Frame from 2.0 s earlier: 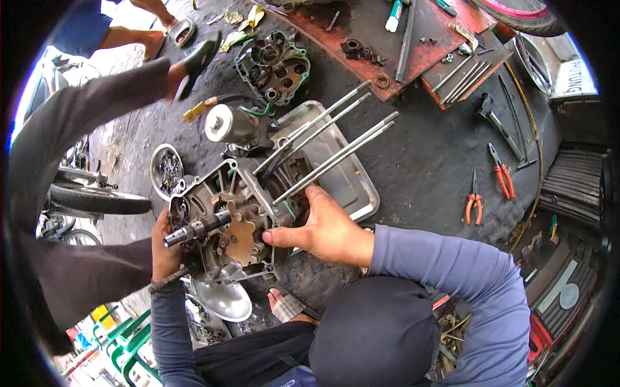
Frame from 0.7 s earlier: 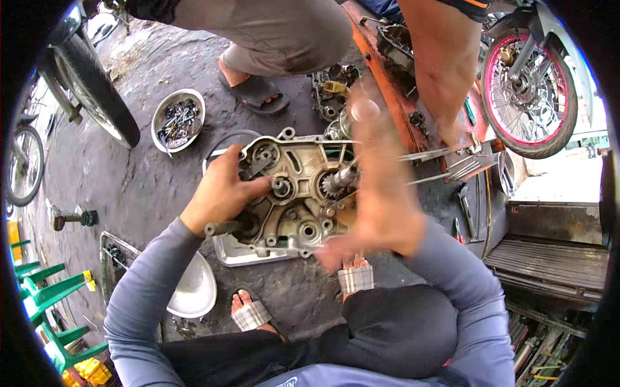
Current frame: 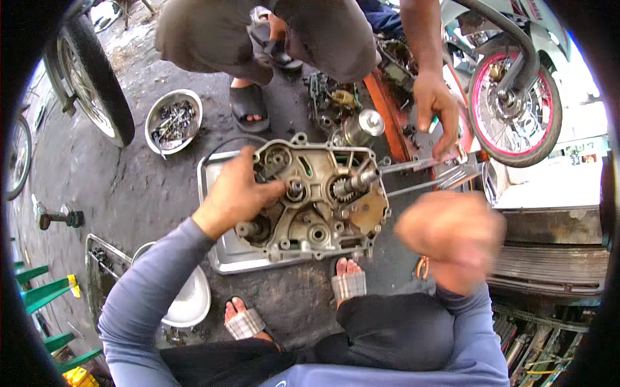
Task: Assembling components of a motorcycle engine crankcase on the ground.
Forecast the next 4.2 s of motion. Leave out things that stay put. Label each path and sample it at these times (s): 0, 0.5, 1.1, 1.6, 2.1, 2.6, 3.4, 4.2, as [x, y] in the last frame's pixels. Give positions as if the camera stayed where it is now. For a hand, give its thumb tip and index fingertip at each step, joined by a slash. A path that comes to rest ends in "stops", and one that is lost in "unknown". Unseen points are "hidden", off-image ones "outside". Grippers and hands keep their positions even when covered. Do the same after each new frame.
left hand: [282, 189]/[261, 164] [273, 183]/[259, 154] [265, 185]/[256, 158] [260, 180]/[257, 154] [254, 176]/[248, 155] [263, 171]/[257, 154] [243, 154]/[246, 160] [231, 151]/[246, 152]
right hand: [443, 252]/[442, 258] [378, 243]/[386, 253] [361, 236]/[343, 234] [357, 257]/[337, 228] [357, 254]/[336, 226] [357, 253]/[336, 227] [355, 253]/[337, 230] [360, 251]/[338, 226]

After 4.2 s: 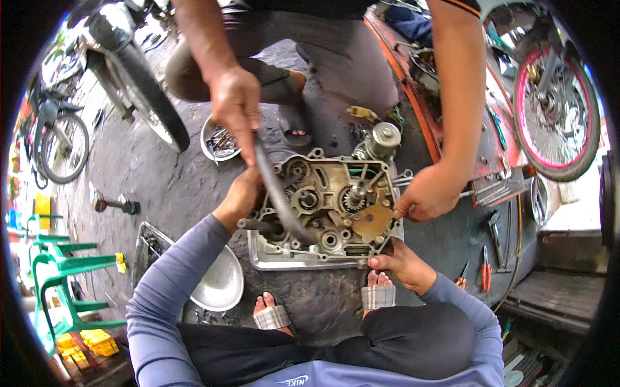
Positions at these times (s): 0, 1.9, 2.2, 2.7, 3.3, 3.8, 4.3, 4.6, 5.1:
metal engine crankcase with long studs: [325, 208] [322, 203] [324, 204] [313, 210] [276, 214] [285, 210] [311, 207] [312, 208] [305, 205]
left hand: [265, 163]/[280, 165] [266, 178]/[278, 171] [247, 175]/[255, 161] [230, 164]/[236, 153] [233, 167]/[238, 161] [238, 177]/[244, 172] [265, 183]/[265, 181] [267, 183]/[268, 178] [259, 189]/[267, 171]
right hand: [370, 261]/[359, 237] [369, 246]/[360, 245] [369, 243]/[355, 243] [363, 263]/[355, 248] [395, 266]/[390, 237] [426, 244]/[418, 219] [404, 186]/[390, 165] [444, 241]/[434, 204] [478, 327]/[461, 316]

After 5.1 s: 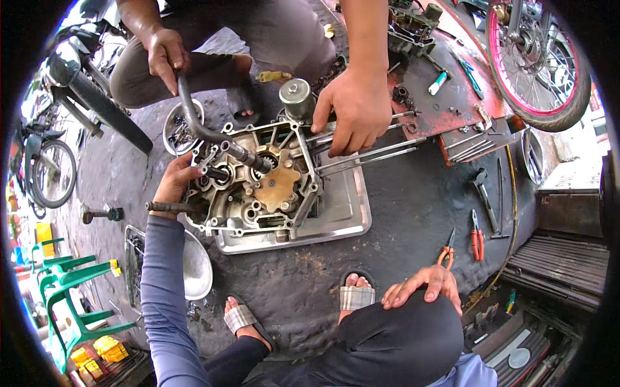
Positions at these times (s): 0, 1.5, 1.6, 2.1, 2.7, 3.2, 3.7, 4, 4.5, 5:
metal engine crankcase with long studs: [255, 180] [255, 188] [260, 184] [266, 179] [265, 184] [263, 182] [261, 184] [242, 179] [268, 180] [272, 176]
steel hammer: [486, 197] [459, 244] [459, 274] [458, 257] [428, 242] [428, 242] [428, 242] [428, 242] [428, 242] [448, 237]
left hand: [204, 170]/[214, 151] [206, 171]/[214, 156] [207, 168]/[216, 151] [213, 163]/[220, 151] [220, 169]/[228, 152] [230, 173]/[237, 150] [227, 176]/[234, 153] [229, 172]/[236, 151] [222, 164]/[225, 157] [210, 150]/[222, 148]
right hand: [462, 313]/[432, 300] [450, 251]/[449, 250] [455, 277]/[452, 272] [450, 261]/[453, 268] [437, 259]/[427, 253] [367, 115]/[352, 136] [287, 170]/[286, 135] [271, 168]/[266, 146] [358, 179]/[362, 158] [442, 250]/[450, 237]

